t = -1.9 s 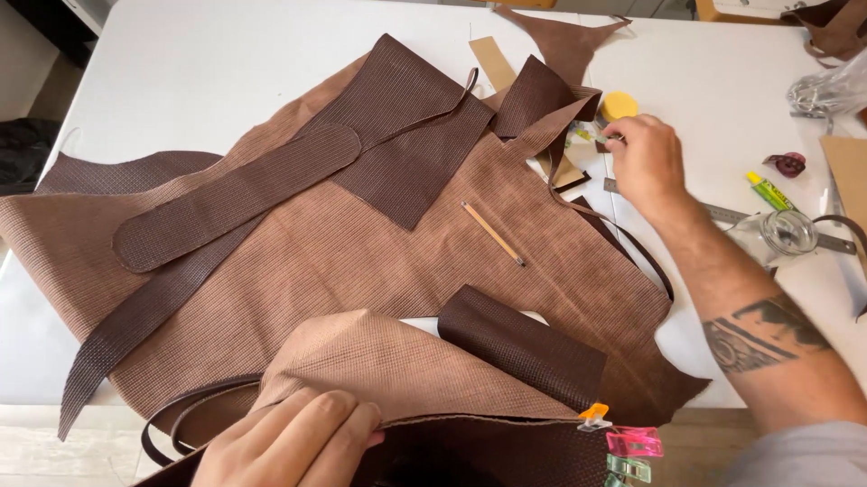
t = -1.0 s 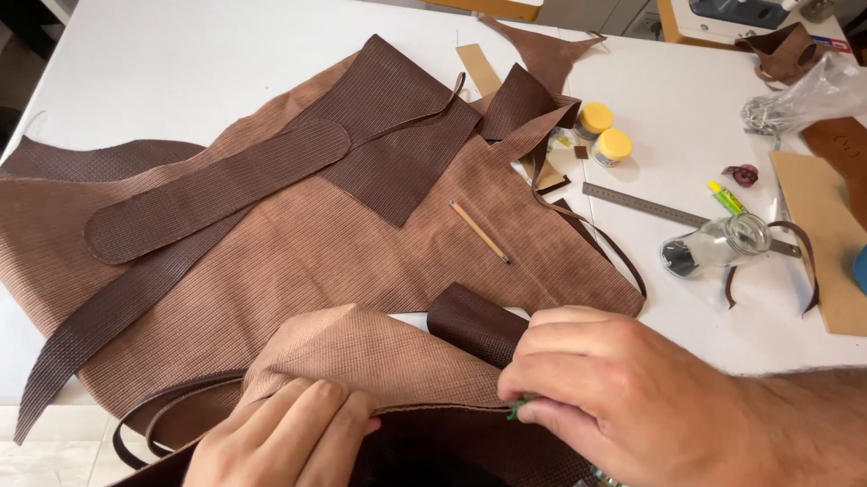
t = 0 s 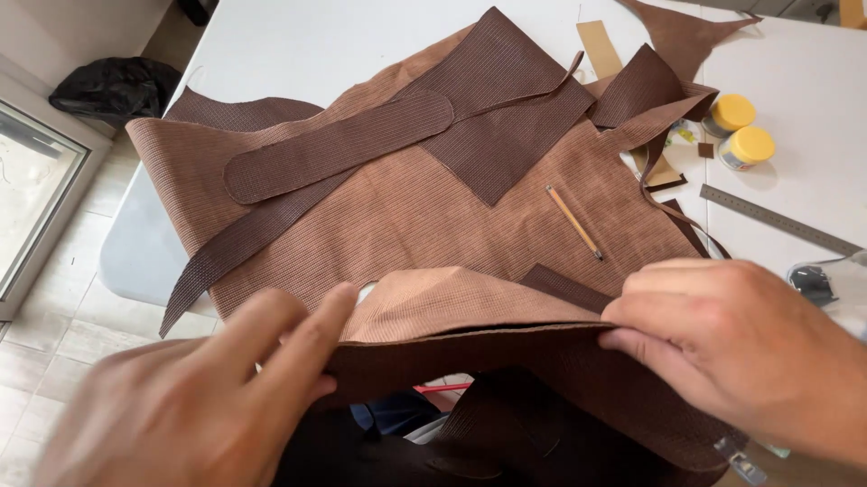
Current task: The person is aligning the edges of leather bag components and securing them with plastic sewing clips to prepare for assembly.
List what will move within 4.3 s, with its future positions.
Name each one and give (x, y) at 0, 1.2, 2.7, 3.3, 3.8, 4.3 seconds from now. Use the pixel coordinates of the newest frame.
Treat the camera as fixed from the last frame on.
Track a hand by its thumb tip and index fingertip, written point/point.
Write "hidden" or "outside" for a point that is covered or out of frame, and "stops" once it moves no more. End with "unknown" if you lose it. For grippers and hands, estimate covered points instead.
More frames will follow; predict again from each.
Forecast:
tan and brown leather bag: (467, 345) (499, 347) (507, 349) (531, 332) (517, 336) (622, 178)
green sewing clip: hidden hidden (634, 398) (634, 398) (734, 334) outside
green sewing clip: hidden hidden hidden (634, 242) (544, 282) outside
left hand: (301, 368)/(349, 274) (489, 366)/(456, 372) (436, 358)/(421, 371) (491, 293)/(454, 288) (492, 290)/(450, 284) (578, 38)/(515, 61)
right hand: (603, 335)/(615, 334) (581, 348)/(593, 354) (676, 151)/(671, 154) (631, 240)/(662, 231) (555, 319)/(564, 283) (768, 9)/outside

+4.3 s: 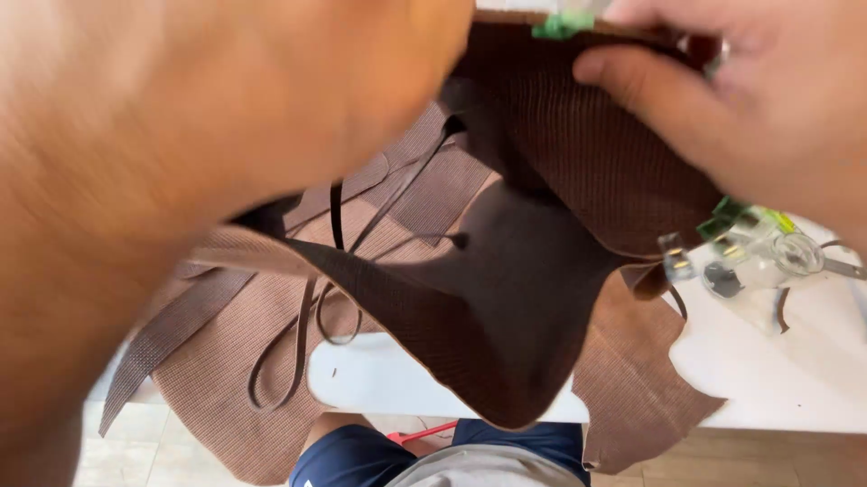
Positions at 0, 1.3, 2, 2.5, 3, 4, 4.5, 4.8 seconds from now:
tan and brown leather bag: (501, 216) (390, 279) (418, 274) (386, 275) (371, 282) (402, 272) stops
green sewing clip: (725, 216) (532, 355) stops
green sewing clip: (562, 24) hidden (468, 352) stops
yellow sewing clip: hidden hidden hidden (455, 348) (435, 349) stops
long brown leather strip scrap: (563, 153) (563, 153) (563, 153) (563, 153) (563, 153) (439, 138) (428, 143) (428, 143)
squarish brown leather scrap: (547, 123) (547, 123) (547, 123) (547, 123) (547, 123) (544, 133) (542, 138) (537, 92)
left hand: (434, 114)/(393, 133) (369, 350)/(363, 363) (372, 346)/(370, 347) (366, 345)/(361, 351) (358, 356)/(357, 362) (372, 348)/(366, 353) stops
right hand: (582, 77)/(590, 67) (421, 358)/(421, 355) (616, 171)/(606, 156) (456, 345)/(454, 351) (442, 327)/(444, 314) (463, 116)/(428, 131) (568, 144)/(584, 129) (537, 107)/(540, 82)

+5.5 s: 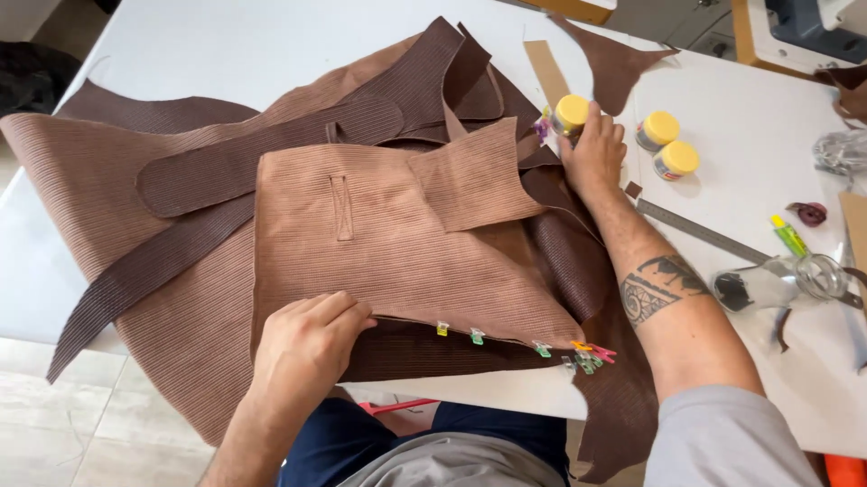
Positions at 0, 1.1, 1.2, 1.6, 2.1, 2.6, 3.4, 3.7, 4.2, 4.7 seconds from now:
tan and brown leather bag: (406, 250) (376, 262) (373, 266) (372, 261) (352, 263) (337, 267) (325, 263) (330, 259) (336, 269) (313, 264)
yellow sewing clip: hidden hidden hidden (402, 239) (388, 337) hidden hidden hidden (383, 346) (383, 346)
pink sewing clip: hidden (398, 279) (398, 279) (398, 279) (398, 279) (398, 279) (398, 279) (398, 279) (398, 279) (349, 354)
left hand: (372, 312)/(361, 321) (362, 322)/(353, 327) (360, 320)/(353, 325) (347, 329)/(342, 324) (346, 328)/(336, 335) (295, 352)/(290, 338) (292, 351)/(292, 341) (293, 357)/(293, 347) (292, 358)/(294, 351) (285, 366)/(289, 362)
right hand: (562, 141)/(592, 103) (383, 256)/(363, 245) (383, 259)/(366, 246) (403, 246)/(394, 240) (391, 335)/(392, 335) (372, 337)/(377, 328) (336, 341)/(345, 338) (338, 347)/(348, 342) (387, 285)/(391, 269) (344, 354)/(343, 361)

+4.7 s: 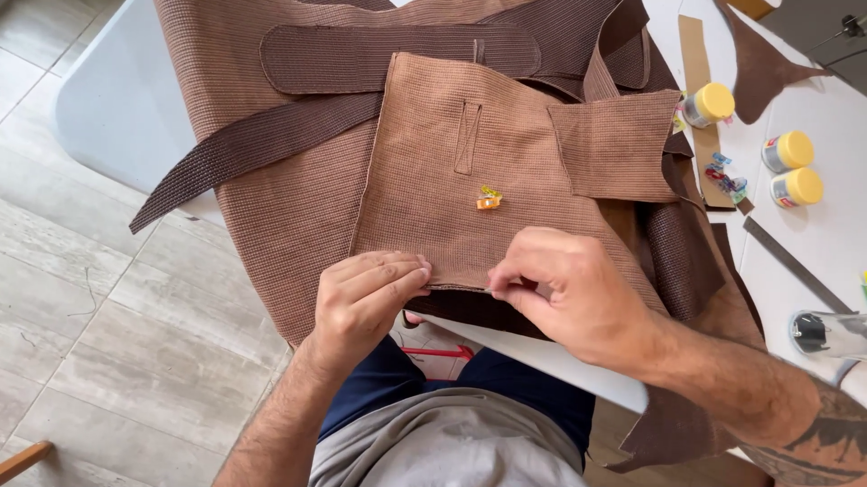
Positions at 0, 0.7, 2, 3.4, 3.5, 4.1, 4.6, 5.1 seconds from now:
tan and brown leather bag: (488, 183) (488, 192) (474, 194) (486, 207) (517, 200) (681, 235) (697, 233) (663, 235)
yellow sewing clip: (489, 192) (489, 192) (467, 284) hidden hidden hidden hidden hidden
left hand: (429, 280)/(431, 278) (420, 277)/(422, 271) (422, 322)/(416, 282) (454, 277)/(357, 216) (464, 258)/(408, 191) (562, 198)/(603, 183) (656, 213)/(615, 224) (624, 205)/(606, 195)
right hand: (492, 285)/(495, 292) (503, 213)/(499, 209) (466, 290)/(490, 297) (496, 212)/(497, 209) (534, 197)/(541, 193) (656, 225)/(655, 232) (684, 210)/(693, 211) (659, 214)/(662, 193)

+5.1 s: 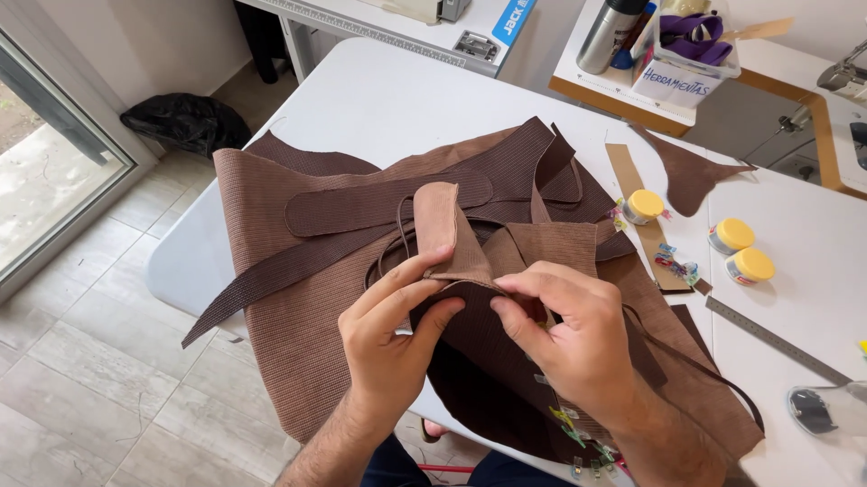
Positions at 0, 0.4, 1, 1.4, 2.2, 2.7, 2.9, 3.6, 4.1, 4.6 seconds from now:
tan and brown leather bag: (494, 311) (486, 296) (494, 306) (494, 305) (482, 302) (477, 307) (475, 308) (467, 332) (453, 313) (456, 316)
orange sewing clip: (443, 294) (443, 294) (443, 294) (443, 294) (443, 294) (443, 294) (443, 294) (450, 329) (457, 366) (441, 374)
left hand: (460, 294)/(448, 288) (447, 304)/(425, 314) (416, 346)/(431, 349) (416, 352)/(436, 352) (409, 352)/(422, 356) (415, 361)/(428, 357) (413, 359)/(426, 361) (411, 352)/(414, 356) (407, 345)/(412, 348) (401, 347)/(407, 352)
right hand: (494, 298)/(495, 284) (480, 322)/(487, 319) (448, 373)/(452, 365) (447, 374)/(449, 363) (432, 375)/(437, 358) (434, 372)/(437, 364) (434, 372)/(437, 366) (436, 287)/(453, 287) (466, 370)/(471, 374) (448, 384)/(470, 410)

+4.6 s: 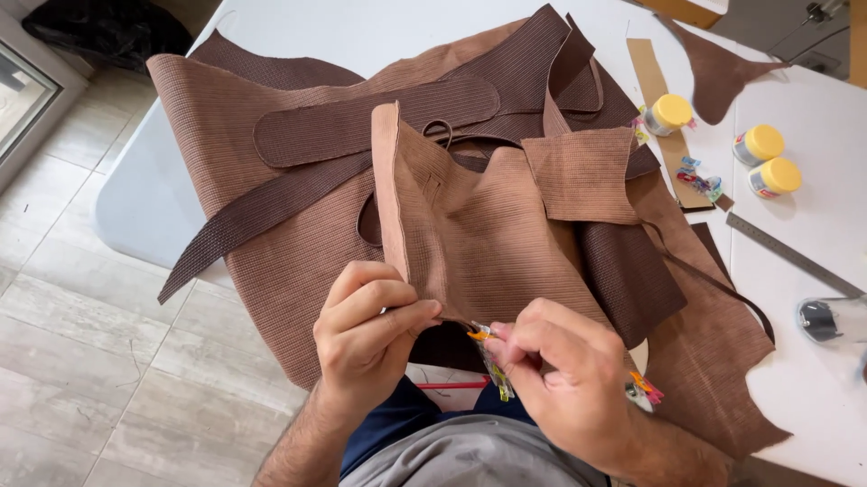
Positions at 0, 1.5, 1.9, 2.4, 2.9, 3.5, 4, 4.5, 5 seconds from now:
tan and brown leather bag: (494, 264) (532, 273) (500, 254) (484, 256) (475, 264) (478, 282) (488, 287) (486, 283) (501, 287)
pink sewing clip: (505, 355) (505, 355) (505, 355) (513, 344) (520, 334) (539, 340) (541, 335) (542, 343) (531, 355)
yellow sewing clip: (506, 335) (506, 335) (506, 335) hidden hidden (522, 329) (529, 329) (533, 333) (535, 344)
orange sewing clip: (481, 333) (520, 323) (520, 323) hidden hidden (515, 304) (520, 302) (527, 306) (528, 319)
red sewing clip: hidden (702, 167) (525, 300) (499, 295) (509, 262) hidden hidden hidden (550, 268)
left hand: (431, 305)/(437, 309) (473, 292)/(470, 289) (483, 275)/(487, 278) (474, 281)/(473, 275) (428, 271)/(406, 262) (436, 266)/(435, 264) (445, 260)/(425, 233) (441, 260)/(442, 235) (445, 263)/(472, 249)
right hand: (486, 341)/(516, 369) (699, 173)/(706, 173) (529, 303)/(559, 338) (478, 293)/(484, 279) (474, 255)/(471, 253) (475, 231)/(484, 236) (474, 233)/(482, 238) (487, 236)/(494, 238) (491, 261)/(491, 247)

